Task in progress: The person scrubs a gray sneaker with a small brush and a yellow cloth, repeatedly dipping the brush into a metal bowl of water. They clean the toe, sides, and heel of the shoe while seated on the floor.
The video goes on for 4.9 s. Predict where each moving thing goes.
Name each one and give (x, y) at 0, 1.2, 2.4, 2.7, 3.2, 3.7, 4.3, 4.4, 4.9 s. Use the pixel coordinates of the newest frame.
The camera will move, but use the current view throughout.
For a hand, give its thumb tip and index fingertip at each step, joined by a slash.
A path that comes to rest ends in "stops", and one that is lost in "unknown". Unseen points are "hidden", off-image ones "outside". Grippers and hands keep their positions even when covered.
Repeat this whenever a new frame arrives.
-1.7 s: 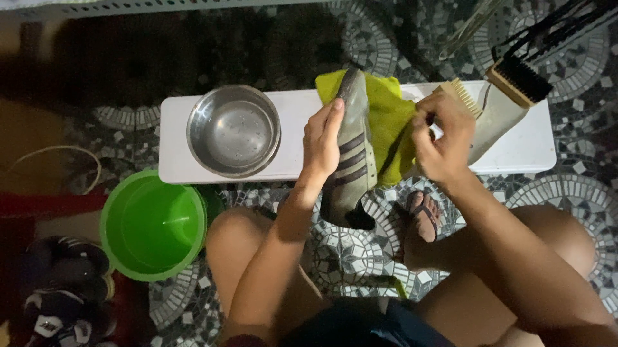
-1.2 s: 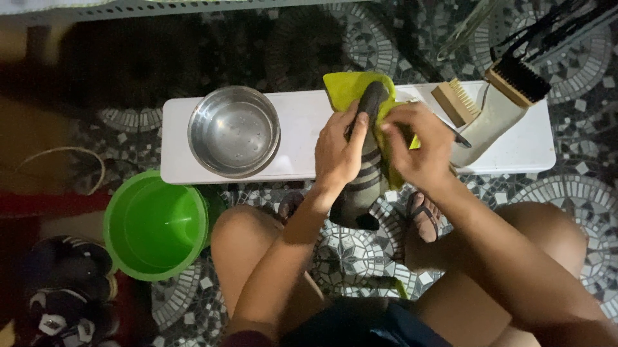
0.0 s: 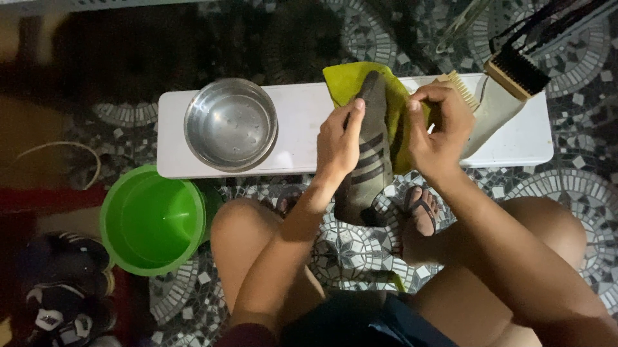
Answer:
yellow cloth: (390, 108) (400, 125) stops
wooden toothbrush: hidden (444, 155) (439, 139) (438, 136) (452, 96) (400, 118) (403, 103) (393, 115) (404, 107)
left hand: (365, 104)/(367, 105) (362, 117)/(359, 128) (378, 127)/(372, 127) (361, 113)/(368, 118) (348, 102)/(358, 99) (342, 105)/(358, 120) (351, 103)/(338, 131) stops
right hand: (408, 98)/(408, 100) (437, 118)/(437, 113) (405, 151)/(414, 130) (435, 143)/(438, 130) (480, 114)/(466, 103) (397, 117)/(420, 120) (398, 108)/(415, 106) (397, 109)/(413, 105) (397, 110)/(420, 110)

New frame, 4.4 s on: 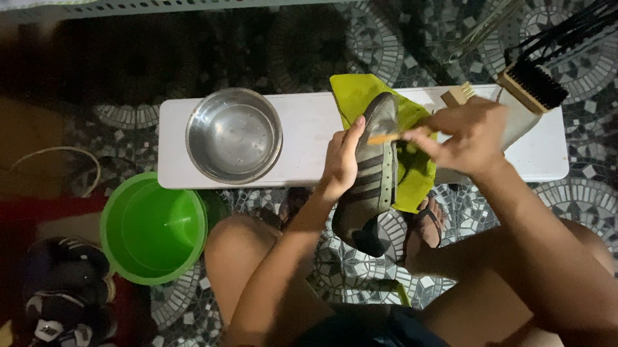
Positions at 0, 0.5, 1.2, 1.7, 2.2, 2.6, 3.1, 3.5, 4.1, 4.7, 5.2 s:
wooden toothbrush: (406, 135) (417, 126) (422, 118) (415, 135) (409, 148) (421, 130) (408, 150) (423, 132) (430, 126) (409, 146) (460, 111)
left hand: (361, 119)/(348, 148) (363, 120)/(350, 148) (363, 123)/(362, 148) (368, 124)/(357, 151) (366, 124)/(365, 149) (368, 124)/(364, 152) (366, 127)/(376, 154) (367, 130)/(377, 157) (364, 131)/(376, 153) (366, 121)/(368, 135) (338, 125)/(393, 131)
right hand: (410, 128)/(426, 122) (410, 129)/(434, 127) (414, 126)/(445, 112) (408, 137)/(444, 128) (410, 139)/(448, 130) (418, 134)/(455, 124) (412, 138)/(443, 133) (417, 127)/(452, 121) (416, 132)/(449, 127) (407, 134)/(436, 129) (461, 101)/(471, 109)

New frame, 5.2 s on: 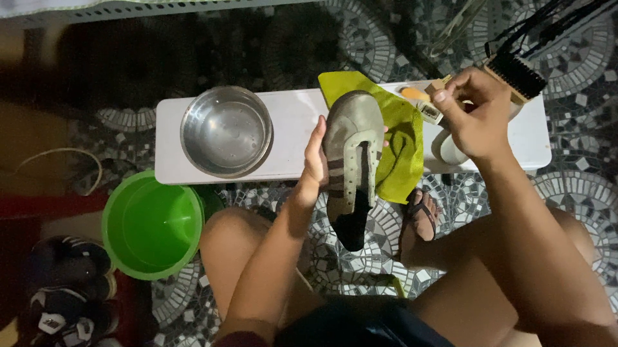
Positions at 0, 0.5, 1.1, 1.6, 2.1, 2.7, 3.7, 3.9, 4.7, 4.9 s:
gray striped sneaker: (352, 168) (360, 165) (359, 167) (360, 163) (362, 162) (367, 153) (368, 157) (376, 157) (365, 170) (351, 161)
wooden toothbrush: (433, 98) (405, 118) (392, 117) (401, 103) (380, 69) (257, 149) (261, 152) (266, 147) (350, 67) (438, 58)
left hand: (322, 117)/(375, 122) (348, 117)/(351, 126) (347, 115)/(353, 134) (345, 116)/(343, 129) (346, 109)/(352, 108) (295, 131)/(296, 137) (383, 146)/(351, 110) (384, 149)/(355, 112) (382, 143)/(364, 129) (367, 130)/(360, 118)
right hand: (435, 90)/(446, 98) (399, 111)/(422, 120) (381, 118)/(413, 121) (385, 117)/(414, 115) (389, 97)/(388, 80) (287, 152)/(278, 150) (281, 152)/(279, 155) (291, 151)/(286, 152) (376, 91)/(374, 91) (452, 74)/(455, 80)

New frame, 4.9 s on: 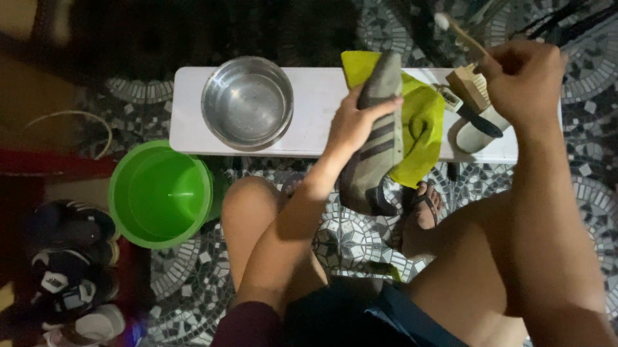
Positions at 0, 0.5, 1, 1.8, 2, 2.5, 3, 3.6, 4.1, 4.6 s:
wooden toothbrush: (468, 41) (455, 107) (458, 83) (442, 107) (443, 101) (415, 101) (422, 89) (424, 88) (399, 112) (419, 94)
left hand: (398, 102)/(387, 94) (390, 91)/(372, 76) (403, 112)/(397, 95) (396, 120)/(392, 105) (398, 125)/(394, 98) (402, 129)/(402, 106) (401, 126)/(400, 104) (397, 132)/(396, 114) (397, 134)/(390, 115) (391, 133)/(392, 115)
right hand: (481, 59)/(483, 65) (471, 115)/(476, 113) (474, 89)/(478, 87) (449, 99)/(468, 112) (453, 96)/(473, 108) (407, 102)/(447, 104) (411, 93)/(439, 98) (412, 92)/(437, 95) (397, 100)/(424, 106) (400, 108)/(431, 104)

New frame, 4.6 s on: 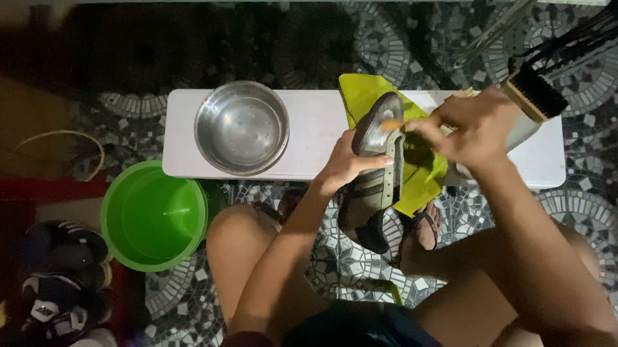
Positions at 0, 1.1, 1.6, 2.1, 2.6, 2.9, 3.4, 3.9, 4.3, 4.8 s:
wooden toothbrush: (418, 123) (420, 122) (404, 141) (423, 122) (417, 140) (410, 154) (400, 166) (407, 158) (428, 136) (432, 126)
left hand: (390, 161)/(390, 141) (390, 159)/(391, 139) (392, 160)/(393, 145) (394, 163)/(396, 138) (358, 124)/(375, 120) (359, 124)/(367, 126) (368, 133)/(374, 134) (367, 122)/(376, 135) stops
right hand: (398, 138)/(430, 132) (401, 128)/(438, 126) (395, 138)/(429, 132) (400, 139)/(432, 127) (399, 144)/(432, 139) (391, 157)/(422, 149) (388, 162)/(418, 153) (398, 155)/(434, 146) (406, 143)/(450, 133) (417, 128)/(461, 124)

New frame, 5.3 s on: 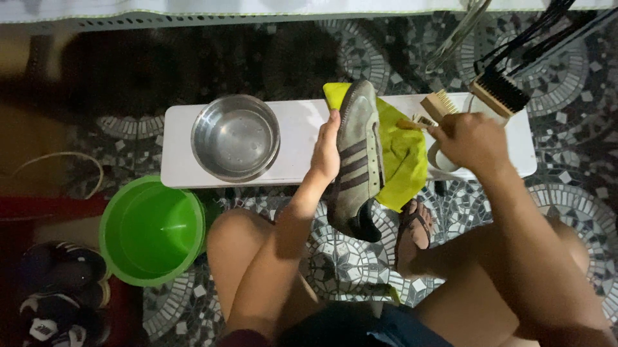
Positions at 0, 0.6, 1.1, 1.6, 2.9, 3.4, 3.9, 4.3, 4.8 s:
gray striped sneaker: (355, 161) (354, 173) (354, 168) (358, 169) (353, 164) (354, 176) (359, 174) (366, 180) (351, 168)
yellow cloth: (394, 145) (393, 145) (389, 129) (389, 106) (390, 117) (391, 120) (417, 121) (380, 110) (401, 140)
wooden toothbrush: (430, 129) (439, 140) stops
left hand: (333, 114)/(340, 115) (342, 115)/(349, 118) (347, 111)/(357, 127) (363, 118)/(358, 116) (364, 114)/(357, 108) (347, 125)/(360, 145) (344, 122)/(366, 120) (355, 134)/(363, 152) (324, 108)/(372, 114)
right hand: (434, 125)/(450, 129) (397, 153)/(404, 151) (404, 143)/(410, 136) (392, 118)/(394, 118) (377, 152)/(375, 148) (402, 124)/(403, 125) (446, 106)/(441, 108) (381, 133)/(383, 132) (413, 114)/(413, 110)

